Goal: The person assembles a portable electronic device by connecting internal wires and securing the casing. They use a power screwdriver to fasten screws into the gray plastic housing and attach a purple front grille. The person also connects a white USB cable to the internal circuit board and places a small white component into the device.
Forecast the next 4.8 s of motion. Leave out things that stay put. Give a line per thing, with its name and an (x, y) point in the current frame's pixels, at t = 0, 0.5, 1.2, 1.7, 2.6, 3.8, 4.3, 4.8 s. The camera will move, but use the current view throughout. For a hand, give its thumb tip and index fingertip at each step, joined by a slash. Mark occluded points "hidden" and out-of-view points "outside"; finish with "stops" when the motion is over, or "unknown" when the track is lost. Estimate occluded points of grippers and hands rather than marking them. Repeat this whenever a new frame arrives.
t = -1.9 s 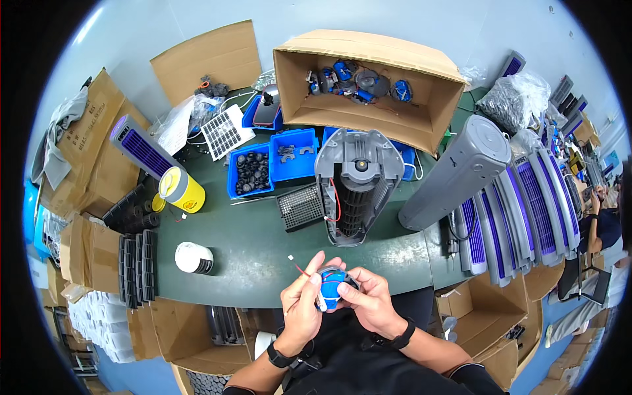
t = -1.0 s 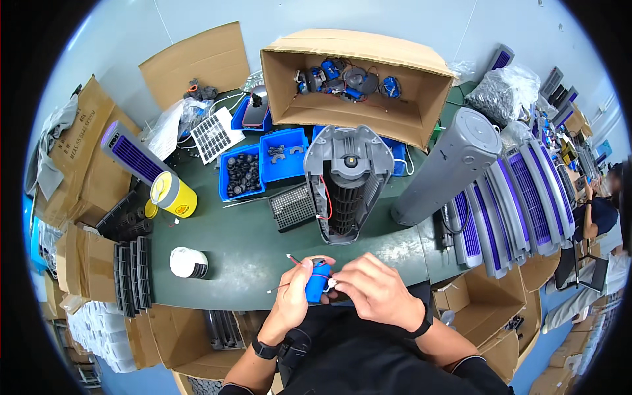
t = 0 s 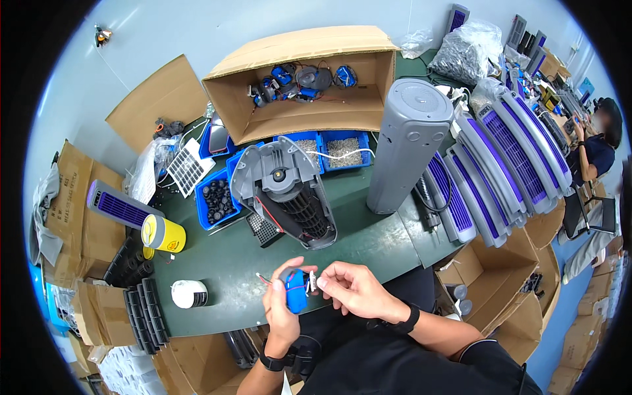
blue battery pack with gray end cap: (295, 289) (288, 290) (167, 231) (258, 197) (280, 203) hidden hidden (308, 186)
gray tower fan housing: (289, 195) (289, 195) (293, 201) (301, 234) (322, 232) hidden (311, 209) (316, 233)
left hand: (276, 280)/(299, 260) (263, 271)/(300, 263) (126, 199)/(194, 180) (264, 196)/(280, 157) (297, 230)/(305, 168) (285, 224)/(297, 175) (319, 177)/(290, 143) (327, 173)/(304, 184)
right hand: (320, 279)/(322, 289) (323, 272)/(328, 273) (272, 230)/(285, 161) (271, 263)/(274, 204) (272, 246)/(279, 191) (253, 255)/(266, 205) (269, 264)/(309, 180) (333, 274)/(294, 231)

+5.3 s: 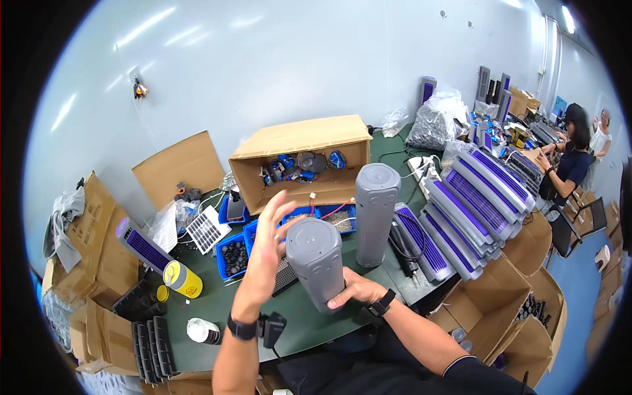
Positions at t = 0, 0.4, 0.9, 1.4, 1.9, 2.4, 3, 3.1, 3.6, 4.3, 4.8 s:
blue battery pack with gray end cap: (312, 240) (261, 257) (272, 283) (280, 299) (270, 299) (264, 300) (270, 294) stops
gray tower fan housing: (320, 271) (294, 305) (264, 296) (302, 346) (298, 346) (292, 344) (295, 336) (293, 337) stops
gray tower fan housing: (374, 214) (374, 214) (364, 203) (349, 318) (323, 318) stops
black corded electric screwdriver: (403, 250) (403, 250) (403, 250) (403, 250) (403, 250) (400, 237) (309, 198) (271, 209) (235, 238) (236, 242) (229, 240)
left hand: (285, 250)/(286, 198) (288, 291)/(240, 251) (271, 309)/(243, 286) (292, 316)/(263, 294) (288, 311)/(253, 293) (280, 312)/(247, 296) (288, 309)/(252, 296) stops
right hand: (329, 309)/(312, 285) (338, 292)/(348, 269) (354, 243)/(391, 207) (348, 339)/(356, 292) (321, 333)/(334, 297) (394, 258)/(404, 234) (296, 202)/(302, 185) (263, 210)/(268, 202) (229, 247)/(234, 241) (231, 255)/(236, 249) (226, 252)/(231, 247)

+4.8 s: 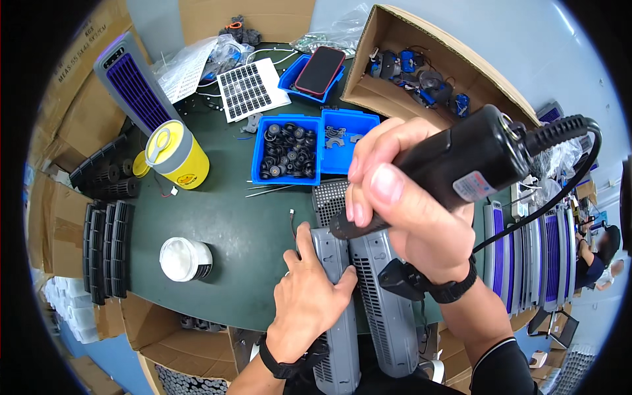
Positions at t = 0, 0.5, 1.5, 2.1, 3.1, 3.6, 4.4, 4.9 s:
blue battery pack with gray end cap: (327, 236) (325, 245) (323, 265) (332, 288) (324, 311) (325, 311) (325, 304) (326, 304)
gray tower fan housing: (336, 312) (336, 316) (316, 317) (318, 319) (320, 331) (321, 332) (320, 326) (320, 326)
black corded electric screwdriver: (434, 173) (407, 197) (360, 143) (353, 153) (386, 192) (374, 193) (385, 135) (367, 138)
left hand: (349, 274)/(297, 227) (348, 272)/(303, 224) (316, 305)/(285, 259) (340, 335)/(296, 269) (348, 330)/(298, 289) (350, 329)/(298, 290) (348, 326)/(301, 281) (348, 327)/(301, 281)
right hand: (370, 179)/(371, 165) (315, 225)/(333, 210) (315, 136)/(324, 139) (295, 159)/(317, 157) (419, 123)/(372, 159) (388, 120)/(349, 169) (363, 104)/(350, 123) (331, 119)/(330, 134)

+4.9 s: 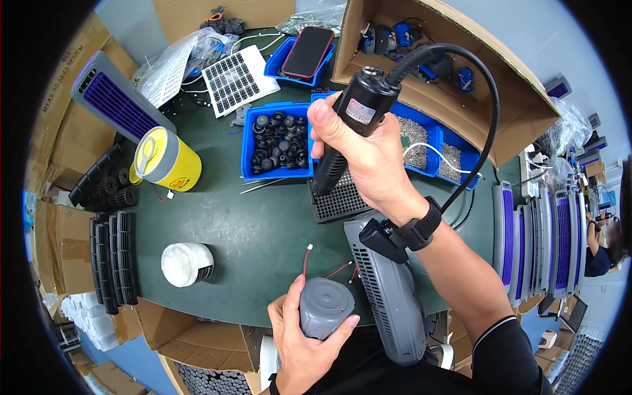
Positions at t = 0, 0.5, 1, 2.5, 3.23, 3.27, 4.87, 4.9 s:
blue battery pack with gray end cap: (327, 299) (326, 300) (324, 299) (314, 316) (81, 163) (84, 159) (77, 163) (77, 163)
gray tower fan housing: (322, 322) (321, 321) (318, 319) (305, 334) (153, 197) stops
gray tower fan housing: (385, 291) (385, 291) (385, 291) (385, 291) (385, 291) (385, 291) (354, 306) (354, 307)
black corded electric screwdriver: (352, 128) (343, 135) (415, 200) (450, 190) (455, 139) (451, 138) (492, 169) (497, 177)
left hand: (351, 320)/(300, 278) (351, 320)/(300, 278) (348, 318)/(297, 277) (336, 341)/(276, 287) (106, 155)/(69, 153) (108, 154)/(69, 155) (383, 262)/(339, 207) (383, 261)/(340, 207)
right hand: (309, 110)/(314, 125) (286, 143)/(304, 138) (454, 119)/(398, 163) (521, 105)/(470, 143) (427, 111)/(420, 120) (420, 111)/(415, 119) (448, 144)/(435, 143) (444, 161)/(434, 154)

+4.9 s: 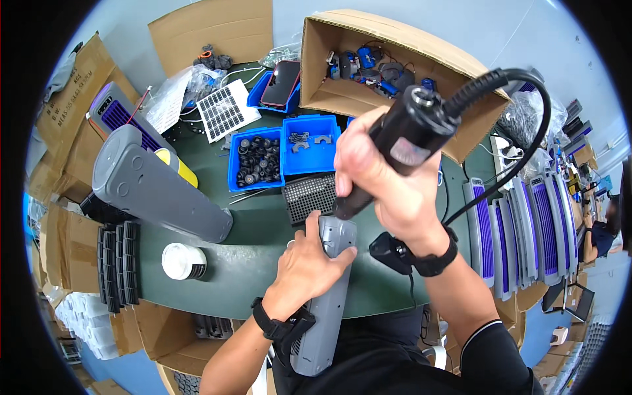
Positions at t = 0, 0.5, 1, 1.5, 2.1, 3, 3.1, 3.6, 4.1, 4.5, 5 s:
gray tower fan housing: (325, 296) (324, 301) (322, 303) (292, 302) (301, 309) (304, 310) stops
black corded electric screwdriver: (395, 150) (353, 187) (348, 201) (332, 144) (301, 144) (305, 146) (318, 134) (304, 177) (285, 182) (250, 179) (251, 175)
left hand: (351, 256)/(312, 212) (353, 252)/(318, 213) (355, 250)/(330, 210) (319, 311)/(259, 263) (332, 313)/(279, 275) (335, 316)/(280, 277) (336, 316)/(281, 278) (336, 314)/(283, 280) (334, 310)/(281, 279) (335, 314)/(284, 281) (337, 315)/(285, 280)
right hand: (335, 143)/(342, 144) (287, 208)/(312, 188) (287, 252)/(300, 210) (301, 131)/(307, 136) (255, 149)/(279, 149) (264, 167)/(276, 150) (272, 152)/(281, 135) (288, 132)/(270, 157) (253, 153)/(254, 177) (200, 197)/(218, 205) (197, 235)/(209, 209)

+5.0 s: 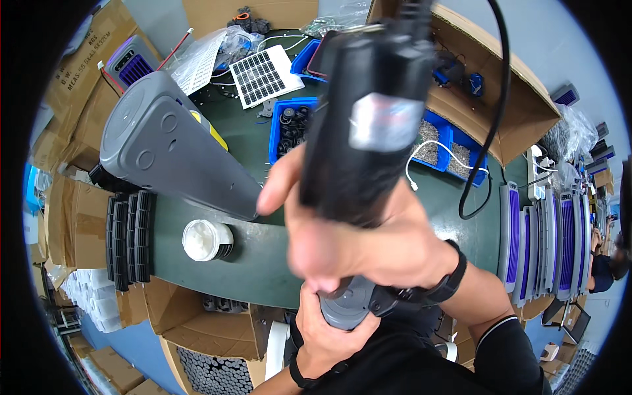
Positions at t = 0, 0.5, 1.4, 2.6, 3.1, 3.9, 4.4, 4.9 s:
gray tower fan housing: (347, 307) (347, 304) (347, 303) (340, 301) (340, 311) (396, 286) (416, 248) (414, 243)
black corded electric screwdriver: (360, 158) (391, 116) (368, 126) (440, 200) (482, 239) (489, 214) (501, 219) (501, 219)
left hand: (379, 309)/(328, 270) (378, 311)/(328, 267) (378, 310)/(327, 267) (378, 302)/(323, 264) (369, 301)/(320, 265) (319, 297)/(283, 220) (360, 271)/(344, 223) (356, 266)/(349, 226)
right hand: (289, 241)/(277, 193) (350, 111)/(353, 111) (321, 142)/(335, 126) (351, 266)/(347, 217) (410, 291)/(349, 253) (476, 217)/(495, 198) (575, 270)/(588, 262) (573, 296)/(580, 287)

